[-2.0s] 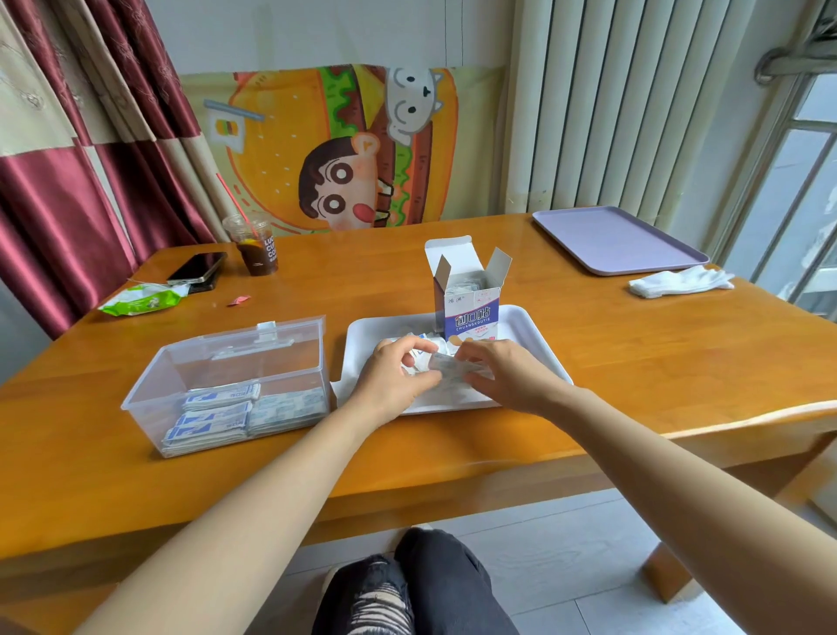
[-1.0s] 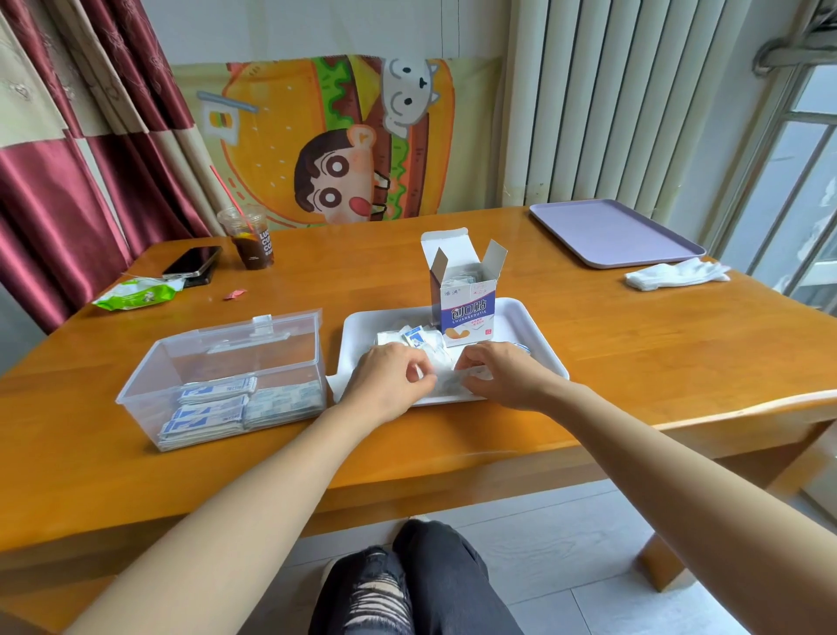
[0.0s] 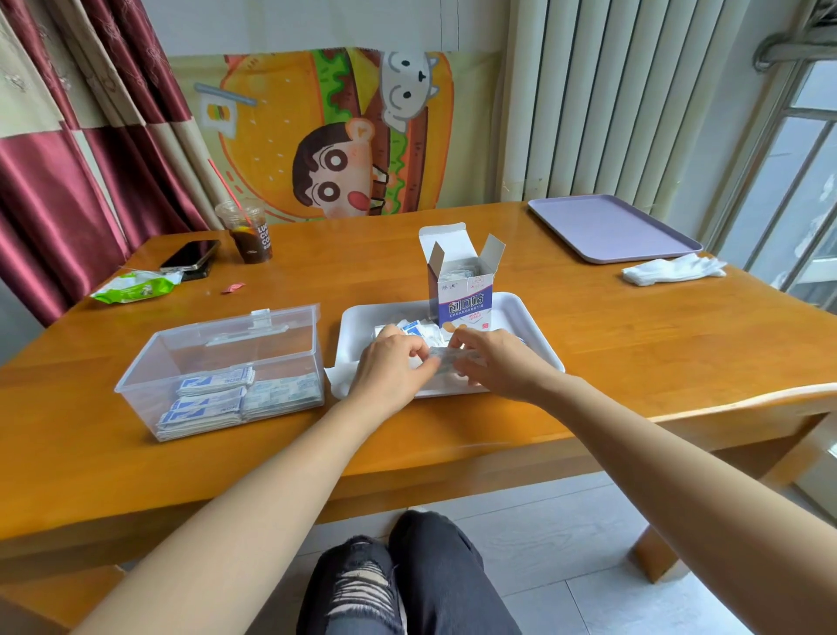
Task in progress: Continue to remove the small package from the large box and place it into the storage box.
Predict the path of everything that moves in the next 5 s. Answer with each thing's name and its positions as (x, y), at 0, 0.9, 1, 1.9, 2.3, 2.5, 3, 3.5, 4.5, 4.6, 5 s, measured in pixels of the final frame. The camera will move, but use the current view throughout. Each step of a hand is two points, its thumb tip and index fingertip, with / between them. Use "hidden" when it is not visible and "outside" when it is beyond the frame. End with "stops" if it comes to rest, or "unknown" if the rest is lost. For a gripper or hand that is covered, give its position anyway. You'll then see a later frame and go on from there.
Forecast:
stack of grey-white bandage packets: (446, 363) (418, 324) (383, 309) (261, 342) (283, 382) (280, 388) stops
left hand: (436, 353)/(429, 363) (408, 292)/(396, 316) (389, 284)/(373, 300) (245, 335)/(220, 351) (265, 364)/(275, 371) (274, 360)/(288, 370) (278, 271)/(289, 267) (412, 360)/(404, 327) (434, 363)/(417, 345) (418, 356)/(415, 346) (404, 331)/(403, 334)
right hand: (457, 358)/(453, 348) (430, 327)/(428, 332) (400, 311)/(401, 323) (288, 312)/(277, 312) (290, 339)/(280, 336) (290, 343)/(280, 340) (346, 291)/(332, 300) (425, 364)/(456, 355) (451, 357)/(460, 352) (453, 355)/(463, 352) (452, 343)/(457, 347)

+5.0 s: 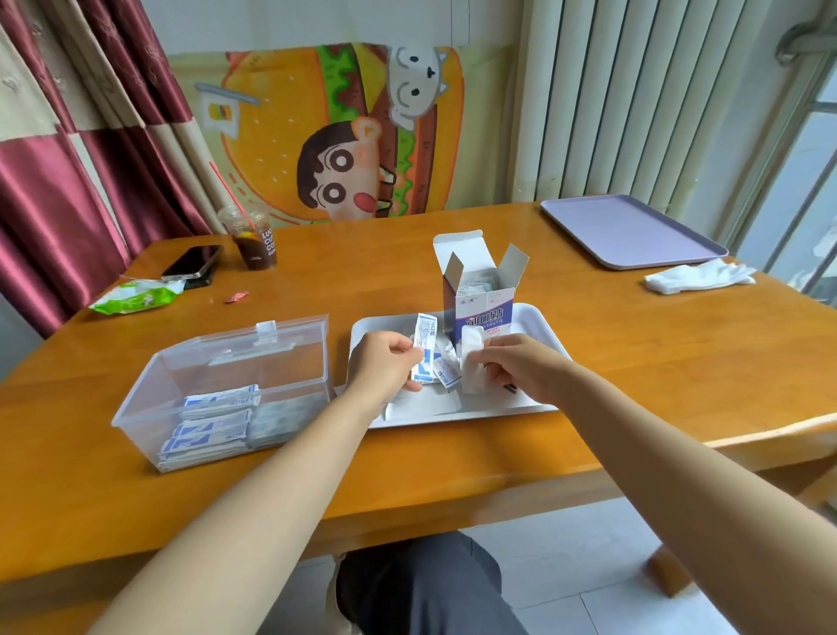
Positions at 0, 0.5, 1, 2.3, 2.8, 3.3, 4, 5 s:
stack of blue-white bandage packets: (445, 354) (437, 343) (481, 339) (478, 343) (496, 366) (514, 375) (506, 384) (267, 356)
left hand: (419, 349)/(418, 352) (422, 349)/(418, 359) (477, 347)/(477, 348) (449, 337)/(451, 336) (492, 372)/(489, 346) (514, 359)/(500, 371) (487, 377)/(494, 385) (255, 347)/(264, 356)
right hand: (470, 360)/(475, 365) (453, 339)/(466, 342) (474, 339)/(477, 336) (473, 347)/(459, 348) (513, 383)/(507, 369) (523, 384)/(517, 371) (524, 390)/(518, 384) (299, 323)/(287, 322)

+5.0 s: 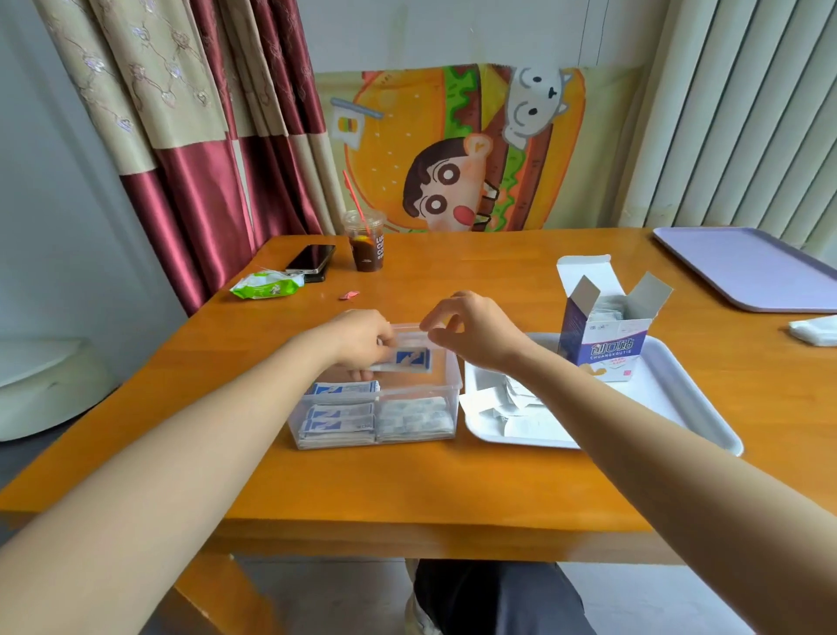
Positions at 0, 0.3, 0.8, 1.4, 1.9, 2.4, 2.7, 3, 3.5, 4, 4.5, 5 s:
stack of blue-white bandage packets: (402, 356) (411, 375) (412, 371) (368, 381) (335, 395) (339, 394) (351, 409) stops
bunch of grey-white bandage packets: hidden hidden hidden hidden hidden hidden hidden (537, 387) (555, 382) (554, 366) (553, 367) (574, 351)
left hand: (388, 346)/(392, 355) (394, 359)/(405, 364) (401, 361)/(406, 366) (327, 331)/(328, 325) (297, 345)/(297, 350) (301, 344)/(301, 348) (296, 339)/(290, 341) (398, 284)/(407, 269) (554, 398)/(541, 346) (533, 369)/(534, 352) (518, 350)/(526, 347) (575, 369)/(589, 368)
right hand: (435, 329)/(423, 327) (435, 364)/(423, 356) (445, 363)/(431, 360) (384, 378)/(376, 371) (356, 389)/(352, 391) (354, 388)/(347, 390) (357, 373)/(346, 378) (450, 304)/(446, 315) (583, 366)/(565, 350) (582, 364)/(568, 361) (575, 382)/(565, 359) (568, 345)/(586, 364)

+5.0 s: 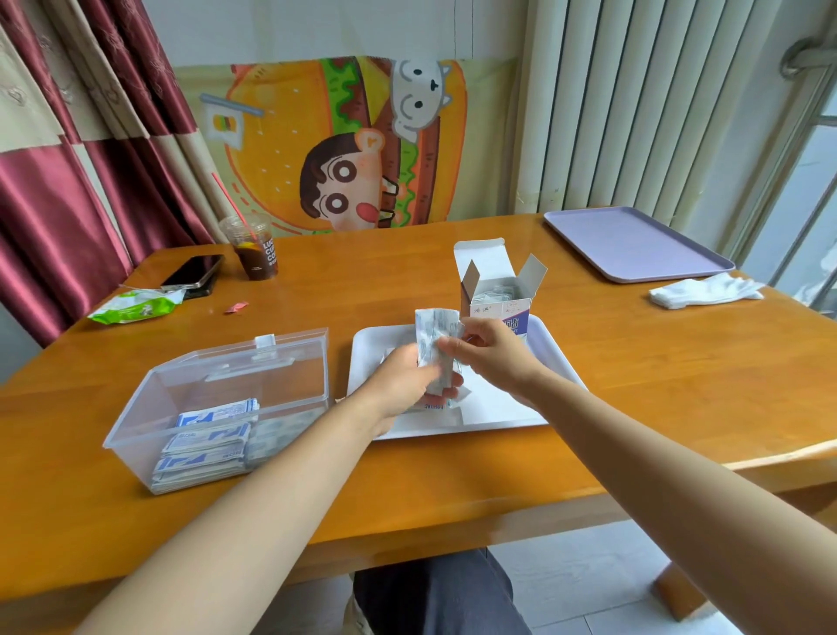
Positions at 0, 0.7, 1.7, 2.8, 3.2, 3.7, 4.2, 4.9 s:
bunch of grey-white bandage packets: (438, 343) (462, 359) (473, 357) (540, 341) (567, 342) (539, 343) (525, 382) (521, 406)
bunch of blue-white bandage packets: (433, 360) (439, 360) (438, 350) (479, 357) (474, 373) (472, 386) stops
left hand: (446, 359)/(460, 357) (443, 364)/(457, 363) (451, 355)/(461, 347) (496, 377)/(495, 372) (471, 359)/(457, 369) (515, 354)/(511, 359) (506, 378)/(498, 357) (512, 400)/(507, 394)
right hand: (436, 337)/(455, 353) (462, 369)/(455, 360) (469, 356)/(467, 367) (533, 346)/(549, 350) (564, 336)/(572, 338) (536, 342)/(542, 344) (531, 389)/(524, 380) (537, 406)/(529, 396)

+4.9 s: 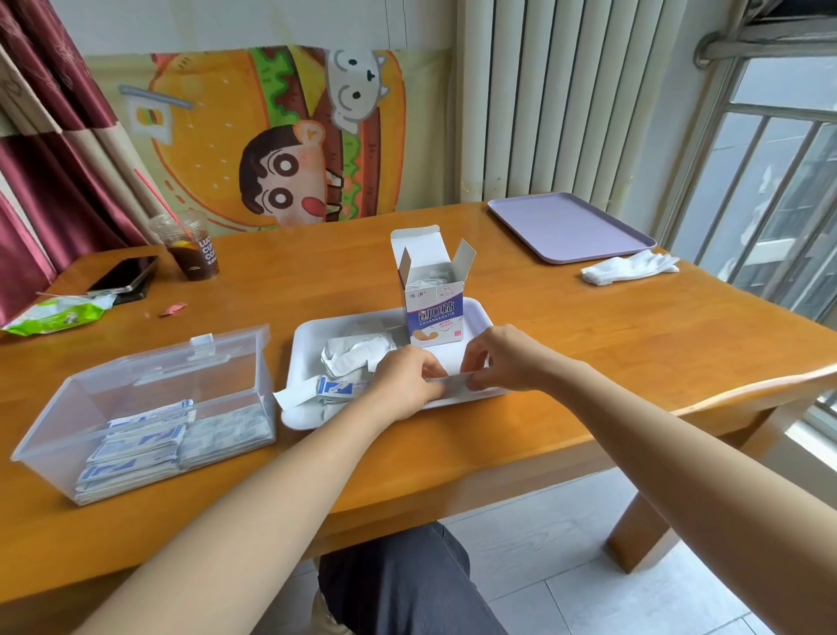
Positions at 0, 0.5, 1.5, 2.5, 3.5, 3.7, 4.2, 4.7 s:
bunch of grey-white bandage packets: (455, 384) (330, 346) (235, 394) (239, 398) (222, 404) stops
bunch of blue-white bandage packets: (420, 372) (420, 372) (420, 372) (420, 372) (420, 372) (420, 372) (401, 374) (407, 347)
left hand: (449, 380)/(445, 374) (312, 338)/(310, 354) (226, 393)/(226, 384) (222, 390)/(243, 394) (185, 387)/(180, 404) (214, 320)/(226, 330) (357, 371)/(368, 363) (373, 338)/(379, 337)
right hand: (472, 383)/(465, 375) (351, 341)/(350, 353) (247, 357)/(234, 363) (248, 359)/(238, 369) (239, 353)/(237, 342) (296, 328)/(286, 315) (405, 387)/(399, 364) (402, 341)/(395, 346)

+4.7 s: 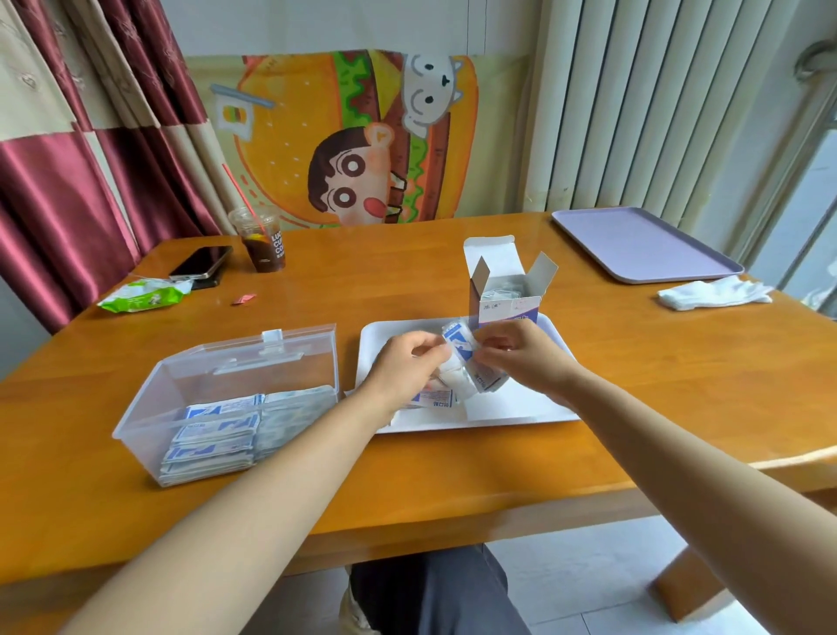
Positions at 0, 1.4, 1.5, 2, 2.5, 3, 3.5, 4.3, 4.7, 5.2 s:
bunch of blue-white bandage packets: (468, 357) (469, 353) (476, 350) (552, 336) (491, 380) (494, 394) (504, 396) (310, 338) (230, 365) (201, 418)
left hand: (447, 347)/(451, 347) (455, 341)/(463, 340) (456, 342)/(469, 341) (524, 361)/(521, 362) (488, 391)/(483, 369) (480, 382)/(488, 378) (480, 389)/(481, 382) (290, 341)/(299, 353) (173, 350)/(178, 360) (160, 391)/(162, 386)
right hand: (475, 353)/(470, 358) (465, 357)/(460, 355) (475, 356)/(465, 350) (547, 344)/(546, 339) (502, 389)/(492, 380) (514, 393)/(505, 388) (515, 393)/(511, 391) (337, 325)/(331, 337) (254, 356)/(244, 350) (233, 427)/(247, 425)

